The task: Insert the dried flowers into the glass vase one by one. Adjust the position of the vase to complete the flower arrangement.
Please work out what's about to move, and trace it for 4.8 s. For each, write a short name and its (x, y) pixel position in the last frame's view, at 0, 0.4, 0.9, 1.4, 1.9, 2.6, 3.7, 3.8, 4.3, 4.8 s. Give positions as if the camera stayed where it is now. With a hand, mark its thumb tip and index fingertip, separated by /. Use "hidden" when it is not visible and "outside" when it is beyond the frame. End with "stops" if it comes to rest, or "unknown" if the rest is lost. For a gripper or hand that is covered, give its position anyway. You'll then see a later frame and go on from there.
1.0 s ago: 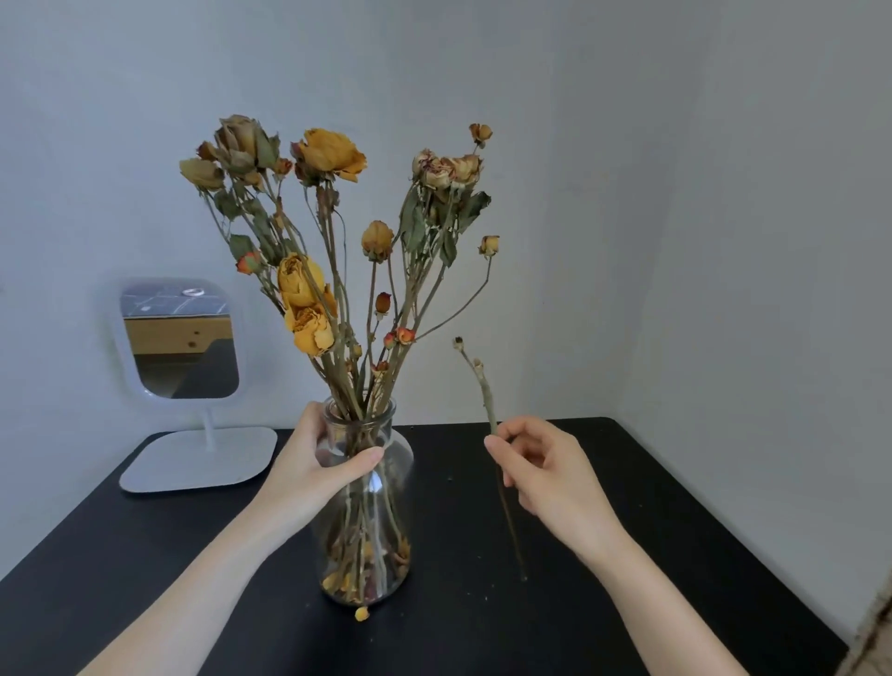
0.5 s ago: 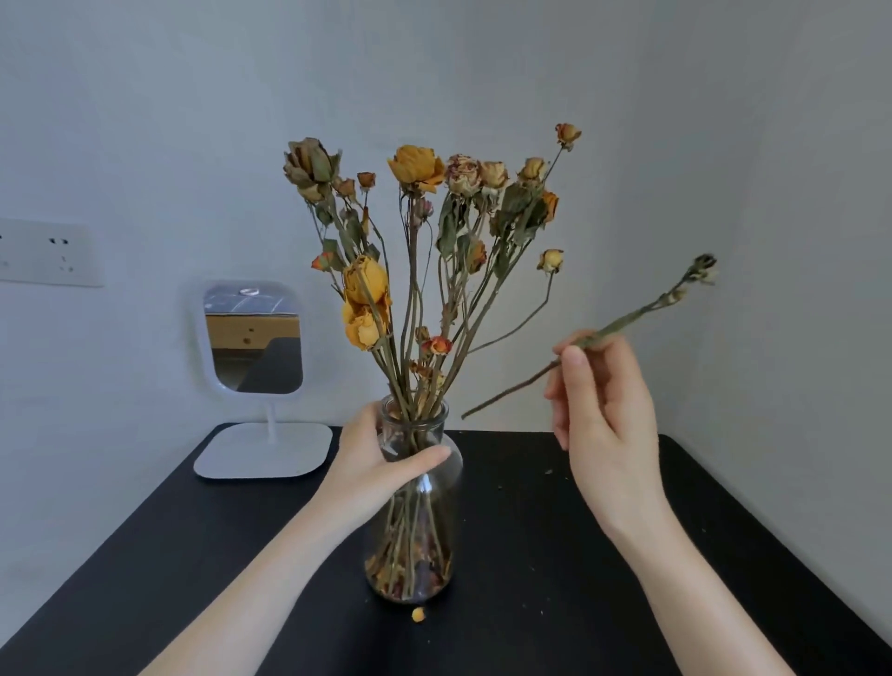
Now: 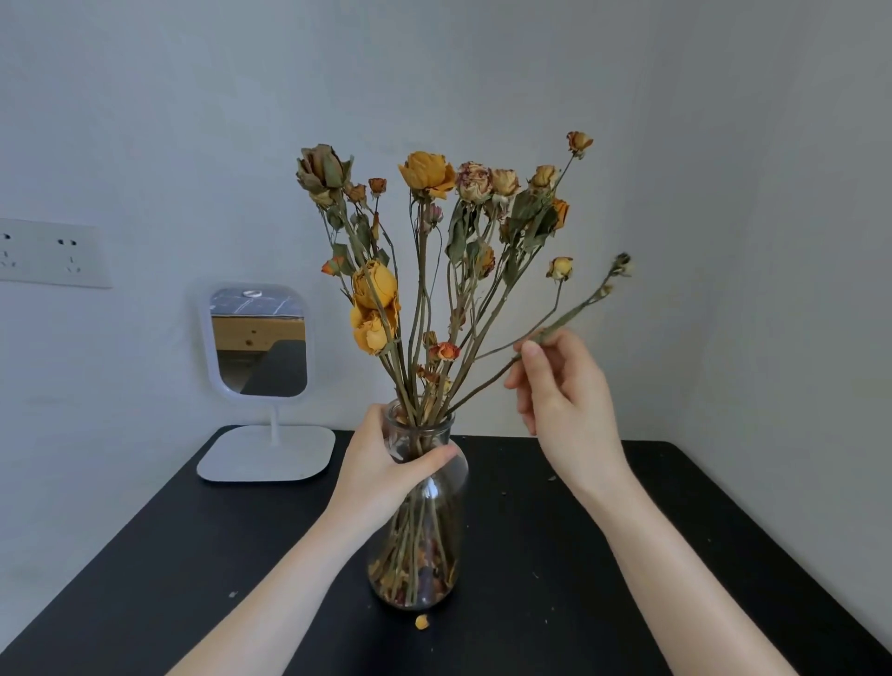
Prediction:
thin dried flower stem: (538, 339) (480, 354) (458, 373) (440, 384) hidden hidden hidden hidden hidden hidden
clear glass vase: (417, 513) (417, 512) (417, 514) (418, 513) (414, 519) (416, 531) (415, 532) (415, 532) (415, 532) (414, 524)
bunch of dried roses: (432, 276) (432, 276) (432, 276) (432, 276) (432, 276) (423, 281) (419, 273) (422, 277) (421, 271) (420, 262)
left hand: (458, 446)/(419, 411) (457, 448)/(417, 412) (460, 447)/(417, 411) (460, 452)/(420, 411) (451, 458)/(412, 403) (426, 458)/(415, 409) (404, 431)/(411, 394) (405, 429)/(418, 409) (387, 514)/(392, 436) (439, 583)/(399, 459)
right hand: (522, 343)/(509, 349) (478, 342)/(477, 349) (462, 355)/(455, 362) (440, 363)/(438, 367) (464, 370)/(475, 373) (435, 426)/(441, 398) (421, 430)/(422, 384) (417, 434)/(407, 403) (438, 460)/(446, 403) (401, 467)/(410, 426)

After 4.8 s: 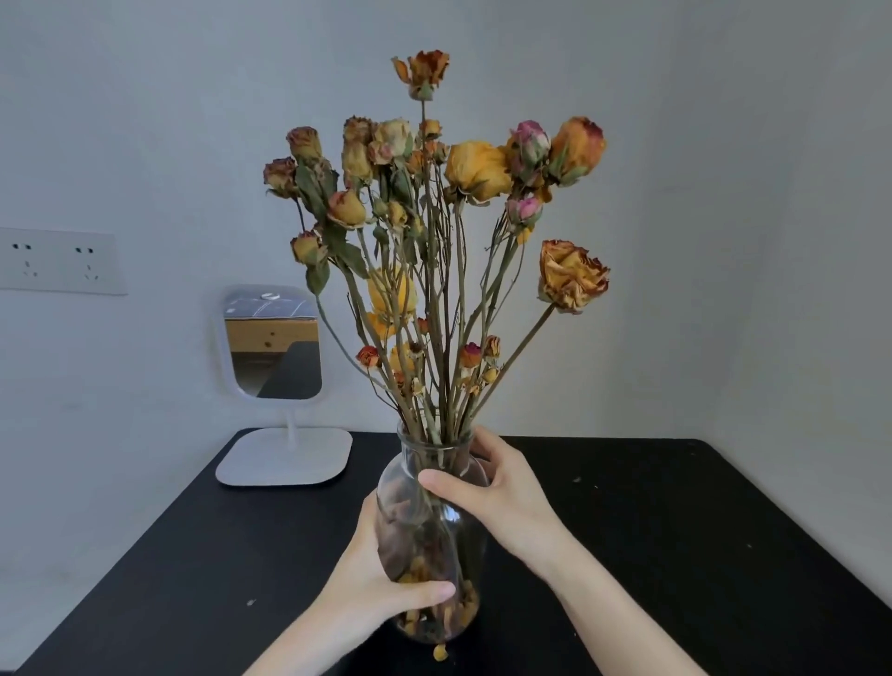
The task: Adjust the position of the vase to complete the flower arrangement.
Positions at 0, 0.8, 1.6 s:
clear glass vase: (432, 537) (483, 416) (486, 399)
bunch of dried roses: (432, 258) (494, 233) (487, 242)
left hand: (461, 597)/(416, 464) (502, 453)/(456, 388) (498, 431)/(459, 382)
right hand: (418, 475)/(426, 430) (473, 373)/(480, 346) (479, 364)/(482, 344)

